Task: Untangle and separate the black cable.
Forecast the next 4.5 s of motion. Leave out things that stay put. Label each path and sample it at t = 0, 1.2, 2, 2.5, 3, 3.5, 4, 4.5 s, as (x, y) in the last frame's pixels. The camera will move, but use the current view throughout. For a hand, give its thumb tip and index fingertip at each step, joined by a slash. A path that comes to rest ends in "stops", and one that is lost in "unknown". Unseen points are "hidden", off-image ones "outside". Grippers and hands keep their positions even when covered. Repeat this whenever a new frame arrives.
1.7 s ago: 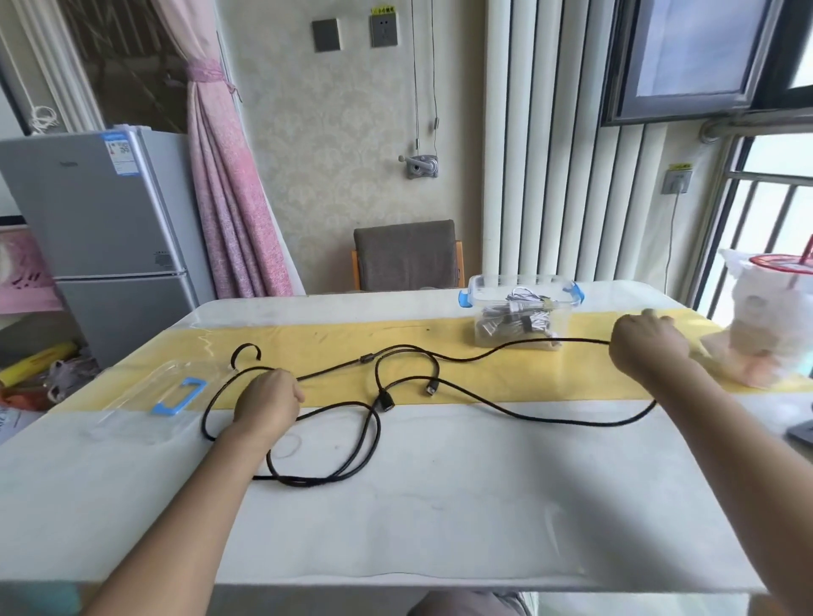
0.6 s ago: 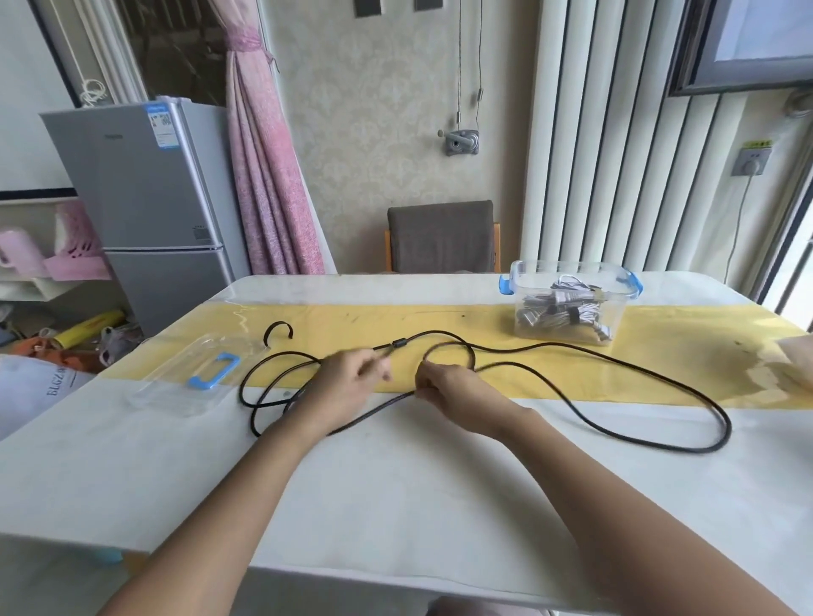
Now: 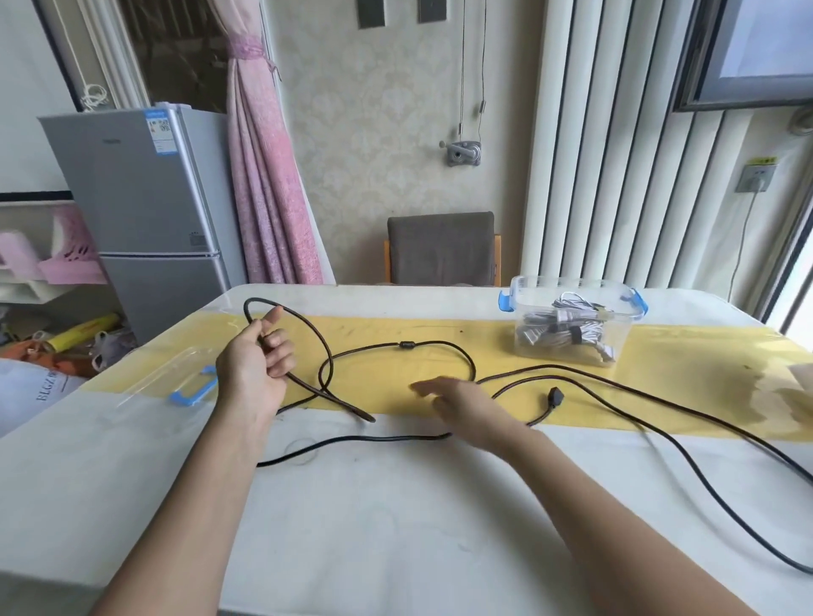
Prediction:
black USB cable: (473, 377) (470, 398) (478, 434) (481, 425) (448, 363) (429, 421) (461, 381) (420, 387)
left hand: (266, 323)/(277, 311) (281, 363)/(260, 391) (449, 453)/(445, 453) (478, 403)/(479, 399) (423, 324)/(444, 345) (433, 348)/(431, 362) (461, 391)/(459, 430) (431, 365)/(448, 385)
right hand: (425, 409)/(408, 395) (513, 383)/(498, 382) (552, 406)/(553, 390) (482, 332)/(456, 342) (437, 367)/(459, 374) (442, 423)/(458, 439) (483, 367)/(479, 392) (432, 396)/(437, 413)

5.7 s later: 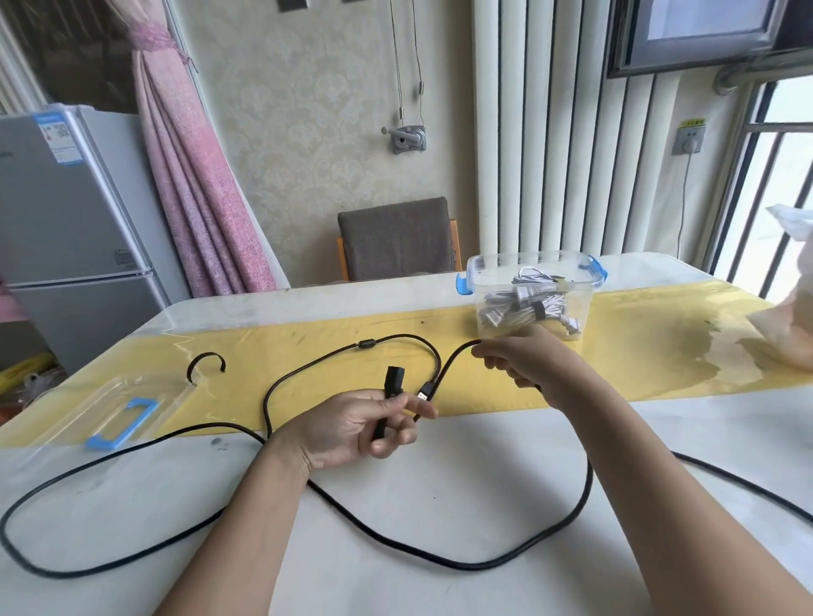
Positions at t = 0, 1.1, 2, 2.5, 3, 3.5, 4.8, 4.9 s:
black USB cable: (387, 413) (357, 388) (393, 430) (410, 402) (360, 392) (329, 406) (373, 394) (370, 394)
left hand: (411, 397)/(431, 419) (367, 361)/(394, 345) (396, 423)/(380, 449) (421, 405)/(433, 434) (357, 337)/(374, 358) (302, 318)/(304, 324) (357, 348)/(385, 358) (349, 345)/(373, 352)
right hand: (473, 350)/(488, 367) (372, 405)/(343, 429) (460, 391)/(463, 392) (487, 334)/(488, 349) (392, 381)/(371, 365) (402, 448)/(381, 453) (398, 376)/(389, 370) (376, 403)/(367, 392)

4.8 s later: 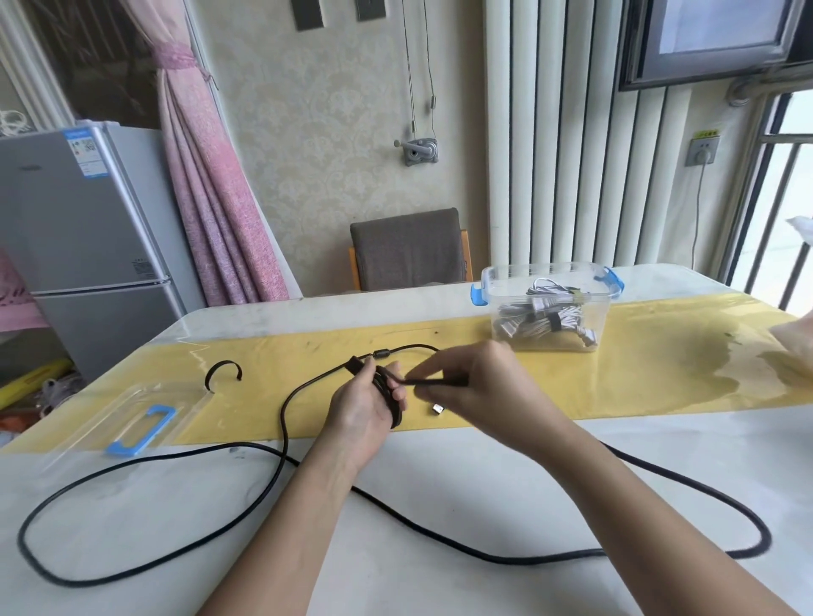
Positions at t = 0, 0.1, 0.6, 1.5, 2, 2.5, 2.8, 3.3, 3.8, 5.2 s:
black USB cable: (391, 404) (388, 404) (391, 430) (393, 392) (347, 407) (374, 412) (379, 445) (374, 430) (384, 412) (389, 443)
left hand: (374, 358)/(402, 368) (366, 355)/(390, 362) (384, 369)/(394, 386) (409, 397)/(418, 420) (335, 358)/(357, 368) (360, 354)/(378, 370) (383, 405)/(385, 437) (373, 393)/(380, 418) (398, 370)/(408, 394) (383, 401)/(402, 431)
right hand: (418, 386)/(408, 381) (397, 413)/(387, 403) (433, 458)/(421, 460) (504, 310)/(515, 326) (367, 430)/(389, 449) (432, 436)/(423, 432) (475, 393)/(492, 415) (561, 293)/(533, 301) (466, 323)/(428, 322) (506, 323)/(525, 330)

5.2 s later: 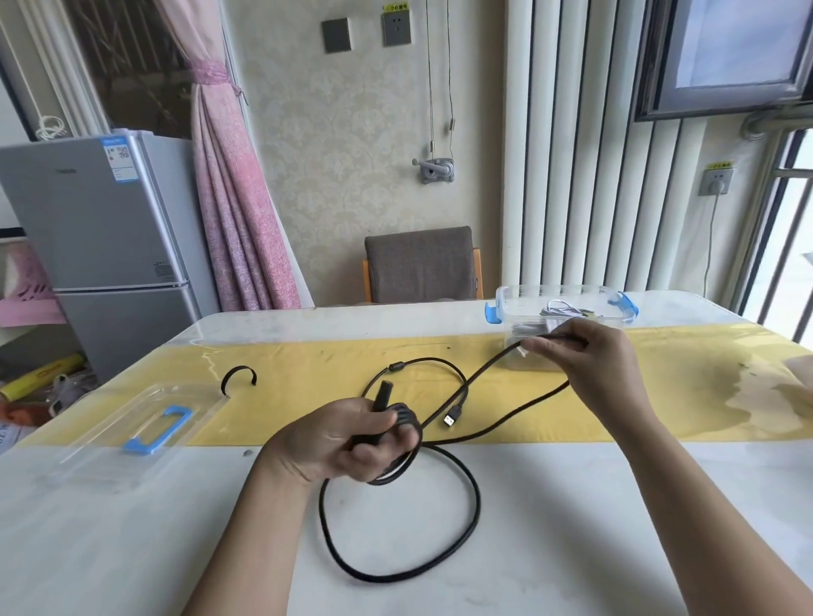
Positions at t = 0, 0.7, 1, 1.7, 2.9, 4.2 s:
black USB cable: (406, 455) (378, 411) (362, 427) (396, 457) (357, 410) (407, 406)
left hand: (405, 412)/(421, 443) (366, 346)/(381, 362) (327, 351)/(332, 342) (391, 430)/(399, 444) (342, 354)/(353, 361) (431, 415)/(429, 435)
right hand: (523, 342)/(543, 350) (418, 392)/(410, 390) (396, 456)/(388, 462) (466, 432)/(517, 421) (386, 463)/(418, 475) (520, 365)/(500, 353)

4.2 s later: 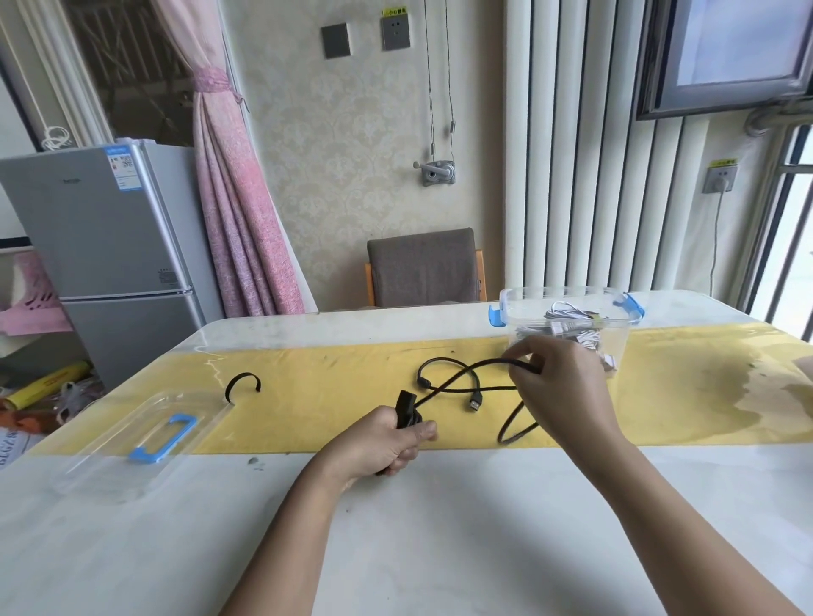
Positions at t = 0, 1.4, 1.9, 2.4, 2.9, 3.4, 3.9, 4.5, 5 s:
black USB cable: (412, 413) (401, 464) (424, 427) (382, 420) (368, 399) (398, 471) (394, 435) (360, 407) (389, 438)
left hand: (436, 421)/(434, 442) (399, 438)/(408, 472) (450, 430)/(432, 458) (375, 357)/(400, 399) (348, 357)/(371, 355) (411, 432)/(397, 483) (400, 381)/(419, 419) (337, 358)/(362, 367) (388, 378)/(402, 423)
right hand: (525, 369)/(505, 358) (508, 406)/(521, 422) (542, 353)/(563, 376) (410, 455)/(453, 466) (402, 485)/(435, 512) (466, 409)/(503, 412) (457, 373)/(470, 385) (402, 466)/(384, 459) (465, 437)/(485, 458)

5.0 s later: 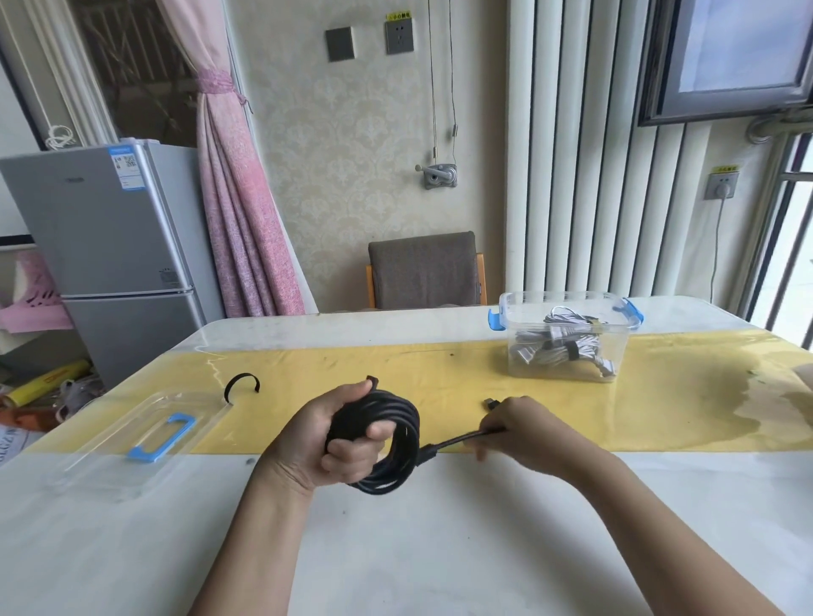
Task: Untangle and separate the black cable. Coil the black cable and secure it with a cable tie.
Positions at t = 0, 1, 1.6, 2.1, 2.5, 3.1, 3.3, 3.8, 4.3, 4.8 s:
black USB cable: (387, 441) (415, 472) (390, 417) (392, 402) (405, 399) (423, 414) (405, 410) (303, 381) (219, 358) (188, 378)
left hand: (387, 381)/(400, 426) (454, 436)/(441, 485) (394, 376)/(397, 393) (363, 352)/(371, 380) (394, 366)/(379, 389) (433, 381)/(406, 400) (410, 388)/(389, 398) (298, 383)/(290, 387) (193, 342)/(195, 354) (164, 360)/(169, 374)
right hand: (463, 441)/(483, 462) (495, 363)/(504, 400) (410, 431)/(411, 444) (389, 450)/(405, 447) (412, 400)/(441, 395) (429, 419)/(429, 422) (404, 415)/(410, 427) (315, 395)/(315, 402) (241, 353)/(235, 372) (245, 385)/(251, 392)

